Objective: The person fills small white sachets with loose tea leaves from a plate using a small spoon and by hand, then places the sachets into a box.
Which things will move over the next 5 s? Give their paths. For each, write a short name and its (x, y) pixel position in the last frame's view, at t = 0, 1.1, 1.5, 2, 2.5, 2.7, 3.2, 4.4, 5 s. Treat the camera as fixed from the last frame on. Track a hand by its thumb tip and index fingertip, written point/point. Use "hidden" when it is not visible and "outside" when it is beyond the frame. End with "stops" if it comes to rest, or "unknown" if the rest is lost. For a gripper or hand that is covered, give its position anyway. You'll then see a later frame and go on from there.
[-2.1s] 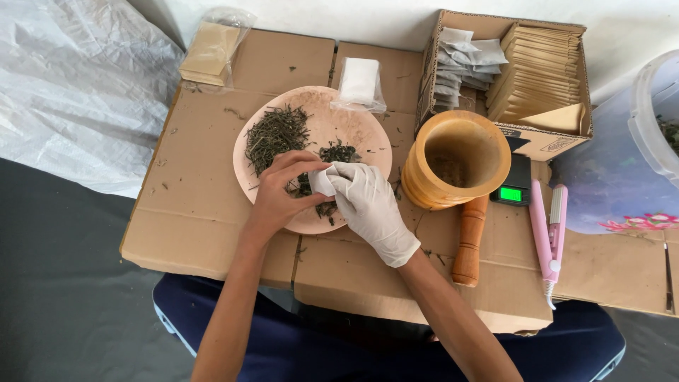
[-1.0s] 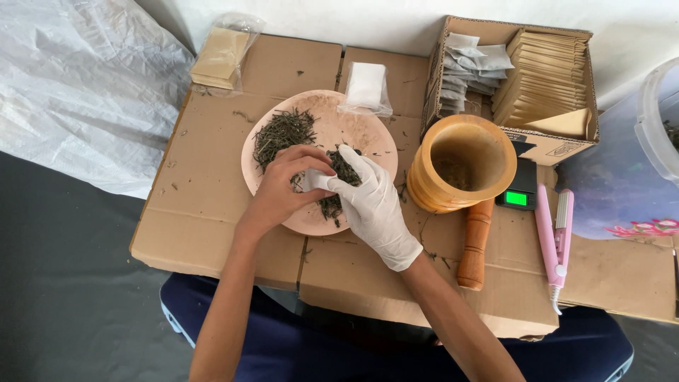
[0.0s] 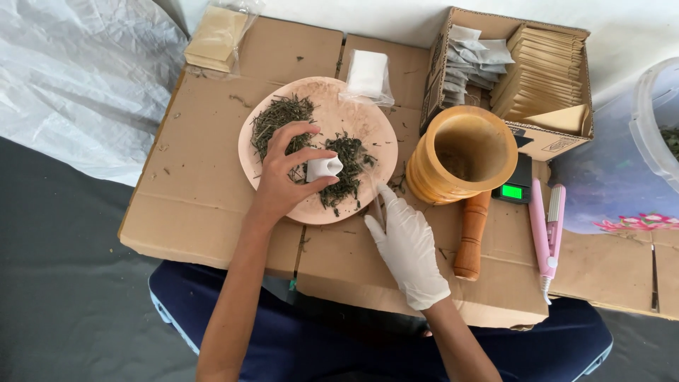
small white tea sachet: (324, 168) (323, 169) (327, 165) (325, 163) (326, 164) (325, 164) (326, 160) (307, 147) (307, 148)
clear plastic spoon: (377, 199) (376, 185) (376, 180) (388, 169) (373, 168) (367, 172) (377, 163) (344, 182) (326, 198)
left hand: (339, 176)/(336, 156) (340, 178)/(335, 155) (343, 176)/(337, 152) (341, 175)/(333, 149) (342, 176)/(332, 149) (342, 174)/(329, 149) (341, 173)/(330, 148) (325, 157)/(307, 138) (326, 157)/(308, 140)
right hand: (369, 218)/(382, 183) (392, 189)/(384, 184) (393, 188)/(386, 179) (414, 188)/(402, 181) (406, 199)/(392, 194) (393, 200)/(385, 196) (396, 195)/(384, 182) (372, 221)/(350, 199) (370, 239)/(339, 216)

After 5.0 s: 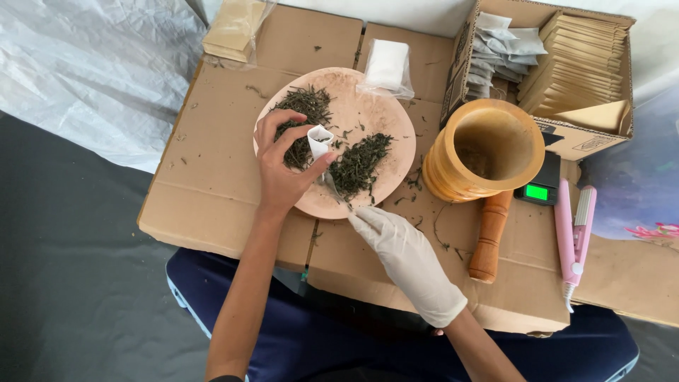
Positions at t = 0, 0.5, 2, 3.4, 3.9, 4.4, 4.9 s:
small white tea sachet: (319, 141) (317, 139) (321, 139) (334, 154) (339, 159) stops
clear plastic spoon: (337, 193) (357, 162) (339, 180) (389, 191) (398, 192) (393, 189) (395, 183)
left hand: (338, 151)/(320, 132) (336, 152)/(318, 133) (339, 153)/(320, 133) (344, 168)/(337, 140) (347, 170)/(343, 148) stops
right hand: (382, 237)/(351, 213) (383, 196)/(362, 175) (371, 209)/(344, 188) (436, 213)/(429, 196) (444, 219)/(444, 209) (411, 208)/(405, 198) (430, 198)/(419, 191)

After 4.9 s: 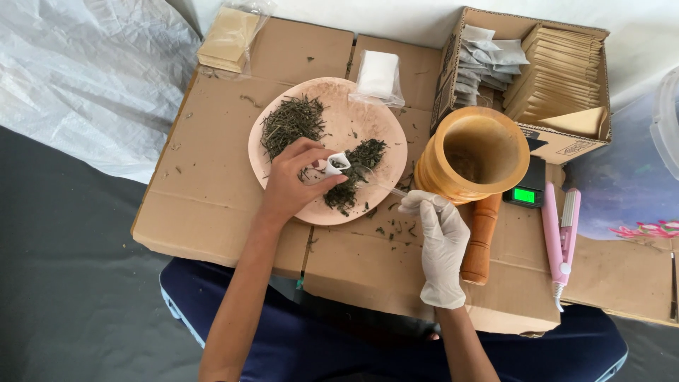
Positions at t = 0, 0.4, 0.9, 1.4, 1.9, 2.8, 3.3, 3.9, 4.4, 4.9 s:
clear plastic spoon: (388, 189) (393, 166) (387, 168) (374, 168) (374, 173) (376, 176) (381, 171) (401, 166) (392, 181) (396, 177)
left hand: (345, 176)/(339, 156) (348, 161)/(337, 143) (355, 171)/(342, 146) stops
right hand: (422, 202)/(411, 196) (429, 191)/(411, 189) (424, 203)/(407, 195) (404, 210)/(392, 198) (409, 216)/(396, 201) (410, 215)/(394, 201) (414, 215)/(398, 198) (420, 189)/(417, 185) (415, 193)/(405, 183) (430, 192)/(418, 184)

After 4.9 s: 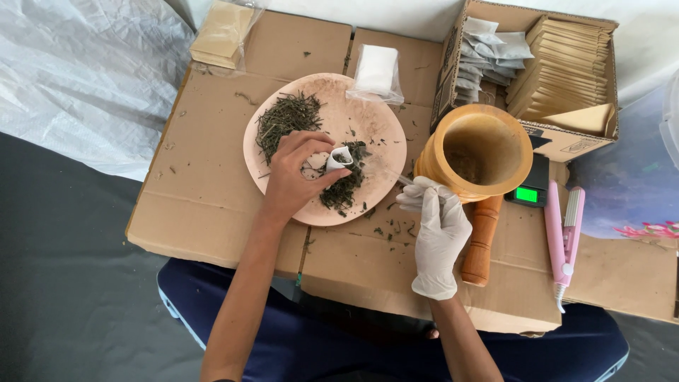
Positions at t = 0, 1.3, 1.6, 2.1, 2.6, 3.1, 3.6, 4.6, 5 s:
clear plastic spoon: (395, 174) (368, 173) (387, 153) (377, 165) (387, 177) (395, 165) (374, 169) (392, 174) (392, 180)
right hand: (429, 190)/(417, 182) (408, 205)/(396, 196) (406, 186)/(405, 180) (405, 186)/(395, 176) (424, 185)/(410, 176) (439, 189)/(424, 178) (408, 198)/(404, 194) (422, 197)/(415, 195) (425, 191)/(412, 190)

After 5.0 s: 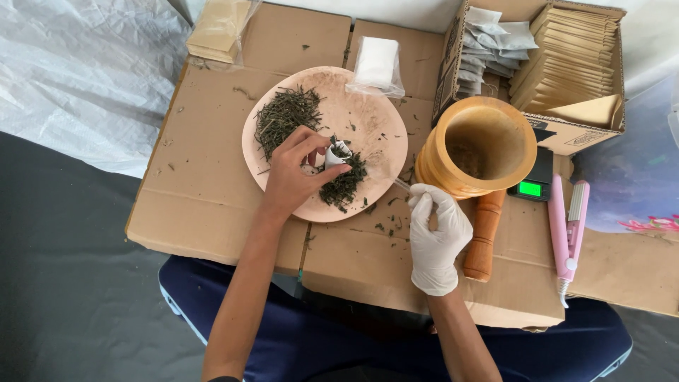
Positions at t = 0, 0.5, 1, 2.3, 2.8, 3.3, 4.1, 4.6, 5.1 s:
clear plastic spoon: (394, 178) (384, 181) (395, 167) (385, 174) (381, 163) (387, 167) (377, 196) hidden hidden
left hand: (348, 164)/(333, 149) (349, 166)/(338, 148) (350, 167)/(337, 148) (348, 164)/(336, 147) (348, 164)/(337, 148) (347, 161)/(334, 152) (333, 151)/(331, 146) (331, 152)/(334, 149) (317, 141)/(337, 145)
right hand: (428, 189)/(414, 189) (420, 188)/(405, 188) (433, 194)/(417, 194) (415, 190)/(409, 190) (415, 196)/(404, 197) (410, 202)/(401, 189) (393, 194)/(390, 178) (346, 167)/(340, 143) (343, 158)/(334, 149)

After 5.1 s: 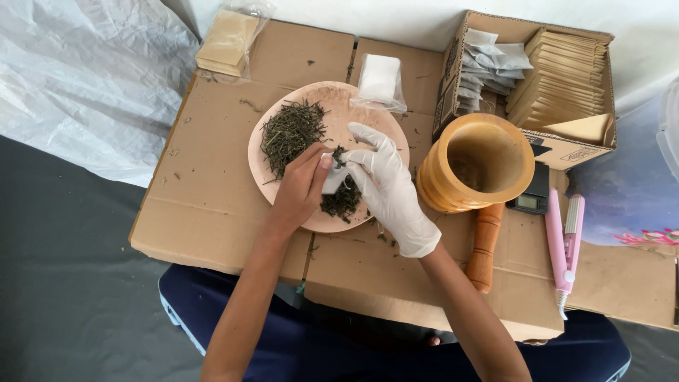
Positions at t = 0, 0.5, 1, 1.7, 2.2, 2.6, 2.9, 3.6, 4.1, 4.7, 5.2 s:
small white tea sachet: (335, 175) (337, 179) (340, 177) (338, 178) (343, 177) (340, 180) (343, 180) (343, 187) (347, 166) (347, 168) (341, 176)
left hand: (327, 154)/(345, 158) (335, 158)/(351, 151) (334, 158)/(341, 162) (334, 158)/(339, 166) (344, 163)/(350, 169) (340, 161)/(347, 166) (345, 165)/(350, 167) (346, 166)/(346, 172) (353, 178)/(349, 162) (344, 168)/(344, 164) (341, 168)/(346, 172)
right hand: (351, 171)/(343, 162) (340, 174)/(348, 171) (347, 168)/(351, 163) (341, 180)/(346, 165) (336, 189)/(335, 178) (338, 186)/(344, 176) (335, 194)/(330, 182) (350, 190)/(335, 172) (353, 176)/(345, 157) (358, 169)/(357, 150) (344, 193)/(328, 158)

